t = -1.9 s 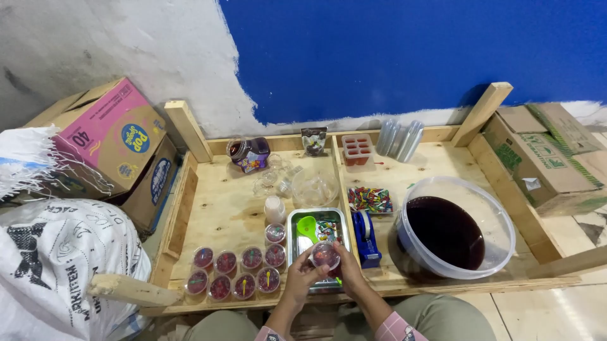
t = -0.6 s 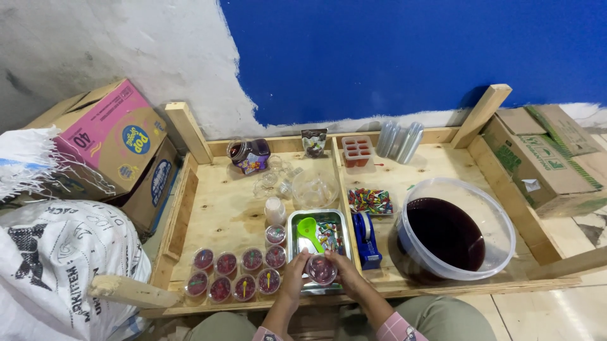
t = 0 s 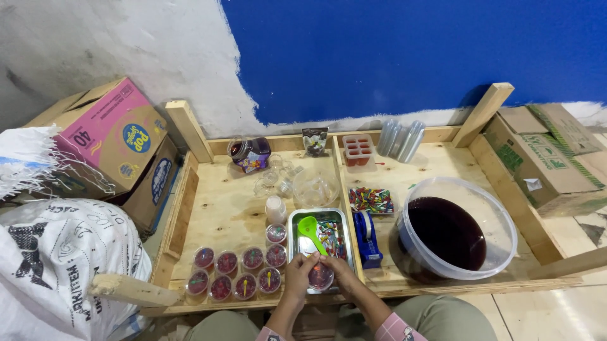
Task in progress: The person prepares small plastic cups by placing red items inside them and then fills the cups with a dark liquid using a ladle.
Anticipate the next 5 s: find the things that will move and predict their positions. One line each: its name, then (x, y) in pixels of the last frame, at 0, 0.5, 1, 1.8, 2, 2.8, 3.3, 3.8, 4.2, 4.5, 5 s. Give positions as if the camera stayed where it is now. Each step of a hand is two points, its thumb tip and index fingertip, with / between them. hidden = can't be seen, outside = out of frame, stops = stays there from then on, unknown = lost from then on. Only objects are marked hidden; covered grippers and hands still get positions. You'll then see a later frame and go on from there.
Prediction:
lidded plastic cup of red liquid: (320, 276) (313, 270) (313, 270) (312, 268) (312, 267) (315, 266) (317, 268) (318, 270) (319, 272) (320, 271) (323, 252)
left hand: (315, 255)/(307, 269) (303, 251)/(301, 266) (304, 251)/(302, 266) (301, 250)/(300, 266) (299, 250)/(298, 265) (302, 251)/(306, 259) (304, 255)/(316, 257) (306, 254)/(316, 259) (307, 256)/(316, 260) (309, 255)/(318, 259) (321, 262)/(313, 245)
right hand: (323, 257)/(313, 266) (320, 259)/(318, 283) (319, 261)/(317, 277) (313, 269)/(319, 278) (312, 269)/(315, 279) (312, 278)/(314, 281) (329, 250)/(316, 277) (325, 253)/(314, 265) (324, 254)/(314, 269) (324, 252)/(314, 265) (336, 243)/(322, 253)

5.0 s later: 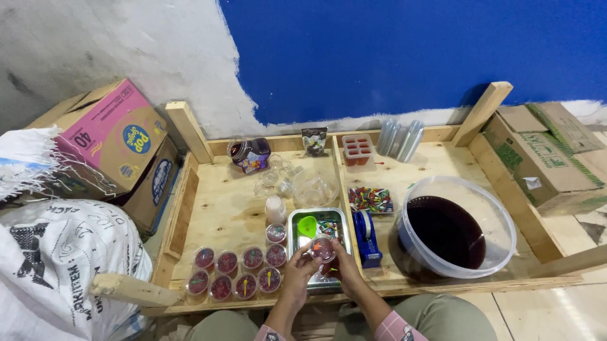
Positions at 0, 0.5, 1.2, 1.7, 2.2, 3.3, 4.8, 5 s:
lidded plastic cup of red liquid: (322, 251) (320, 249) (316, 253) (315, 257) (314, 255) (312, 265) hidden hidden
left hand: (320, 261)/(312, 244) (317, 259)/(311, 242) (299, 248)/(309, 247) (302, 251)/(304, 253) (300, 249)/(304, 255) (302, 268)/(300, 259) (331, 260)/(332, 240) (325, 263)/(328, 240)
right hand: (336, 241)/(321, 252) (334, 243)/(318, 252) (330, 246)/(316, 259) (326, 248)/(314, 265) (315, 264)/(313, 266) (320, 272)/(319, 258) (332, 254)/(332, 247) (331, 253)/(329, 240)

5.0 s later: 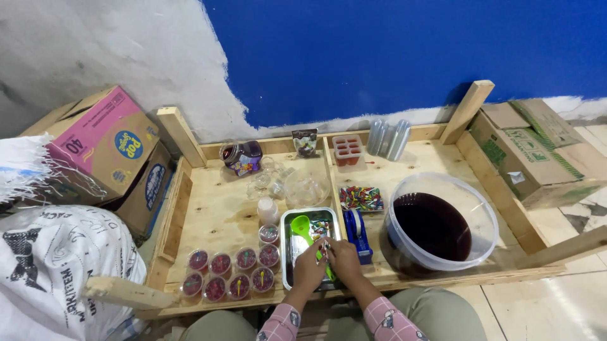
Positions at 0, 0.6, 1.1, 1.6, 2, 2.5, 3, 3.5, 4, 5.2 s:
tiny plastic spoon: (322, 246) (307, 261) stops
left hand: (322, 261)/(324, 238) (303, 276)/(303, 261) (305, 281)/(303, 265) (305, 280)/(305, 265) (307, 278)/(307, 266) (339, 268)/(340, 258) (376, 264)/(370, 247) (379, 261)/(371, 246) (376, 270)/(367, 250) (372, 279)/(368, 255)
right hand: (328, 251)/(325, 238) (311, 263)/(310, 258) (308, 259)/(308, 255) (312, 255)/(311, 250) (331, 251)/(329, 248) (376, 250)/(377, 246) (373, 246)/(374, 248) (367, 243)/(369, 248) (367, 250)/(374, 254) (372, 257)/(378, 262)

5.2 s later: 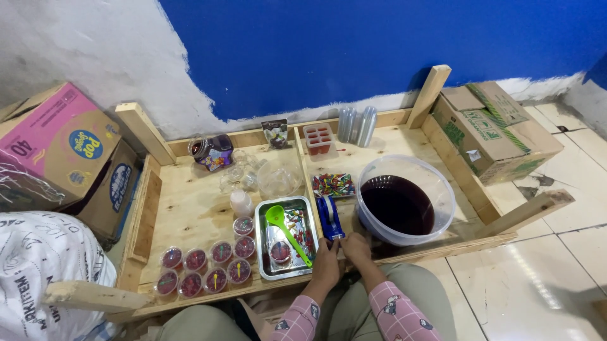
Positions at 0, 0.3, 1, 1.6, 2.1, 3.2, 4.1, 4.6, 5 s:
left hand: (340, 261)/(336, 238) (338, 260)/(337, 237) (321, 251)/(322, 241) (279, 257)/(278, 250) (280, 256)/(280, 251) (274, 251)/(274, 242) (275, 260)/(275, 248) (277, 262)/(275, 248) (274, 254)/(266, 238)
right hand: (342, 239)/(347, 245) (340, 239)/(347, 244) (331, 242)/(331, 244) (285, 255)/(285, 253) (284, 252)/(286, 250) (283, 250)/(283, 250) (282, 249)/(289, 252) (288, 249)/(289, 242) (288, 245)/(286, 238)

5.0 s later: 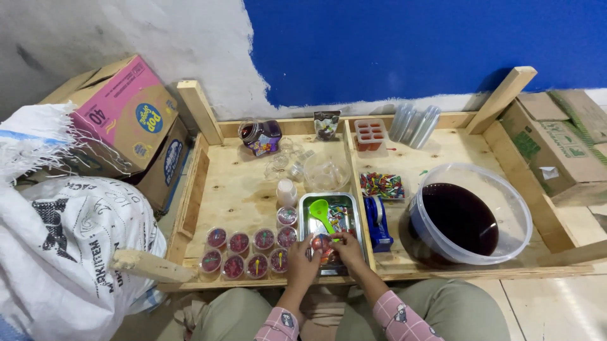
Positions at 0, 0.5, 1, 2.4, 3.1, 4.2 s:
lidded plastic cup of red liquid: (322, 246) (290, 235) (265, 216) stops
empty clear plastic cup: hidden hidden hidden (282, 184) (299, 206) (319, 244)
tiny plastic spoon: (322, 243) (290, 232) (265, 213) stops
left hand: (319, 252)/(312, 235) (278, 236)/(277, 230) (255, 220)/(254, 215) (284, 196)/(269, 183) (295, 213)/(282, 201) (332, 253)/(312, 233)
right hand: (332, 245)/(330, 237) (302, 236)/(299, 229) (277, 214)/(276, 210) (293, 198)/(297, 179) (307, 205)/(309, 200) (339, 247)/(334, 243)

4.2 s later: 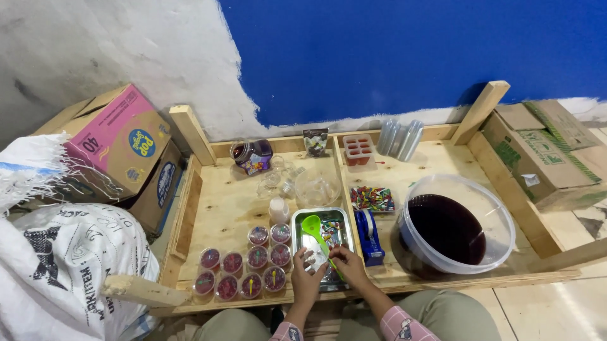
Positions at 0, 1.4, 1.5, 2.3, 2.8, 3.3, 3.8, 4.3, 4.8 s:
green plastic ladle: (318, 236) (315, 236) (317, 236) (366, 207) (446, 209) (439, 219) (430, 225) (439, 219) (436, 234)
empty clear plastic cup: (314, 260) (312, 259) (312, 257) (360, 242) (379, 227) (379, 222) (378, 224) stops
left hand: (327, 268)/(307, 248) (327, 265)/(303, 247) (326, 265)/(302, 246) (373, 257)/(350, 231) (393, 240)/(370, 215) (394, 233)/(369, 209) (391, 237)/(369, 214) (389, 239)/(367, 214) (387, 241)/(367, 216)
right hand: (334, 261)/(330, 257) (332, 262)/(337, 253) (334, 260)/(340, 257) (396, 242)/(395, 241) (456, 227)/(462, 225) (443, 227)/(447, 224) (429, 219)/(434, 221) (434, 230)/(437, 222) (425, 230)/(435, 238)

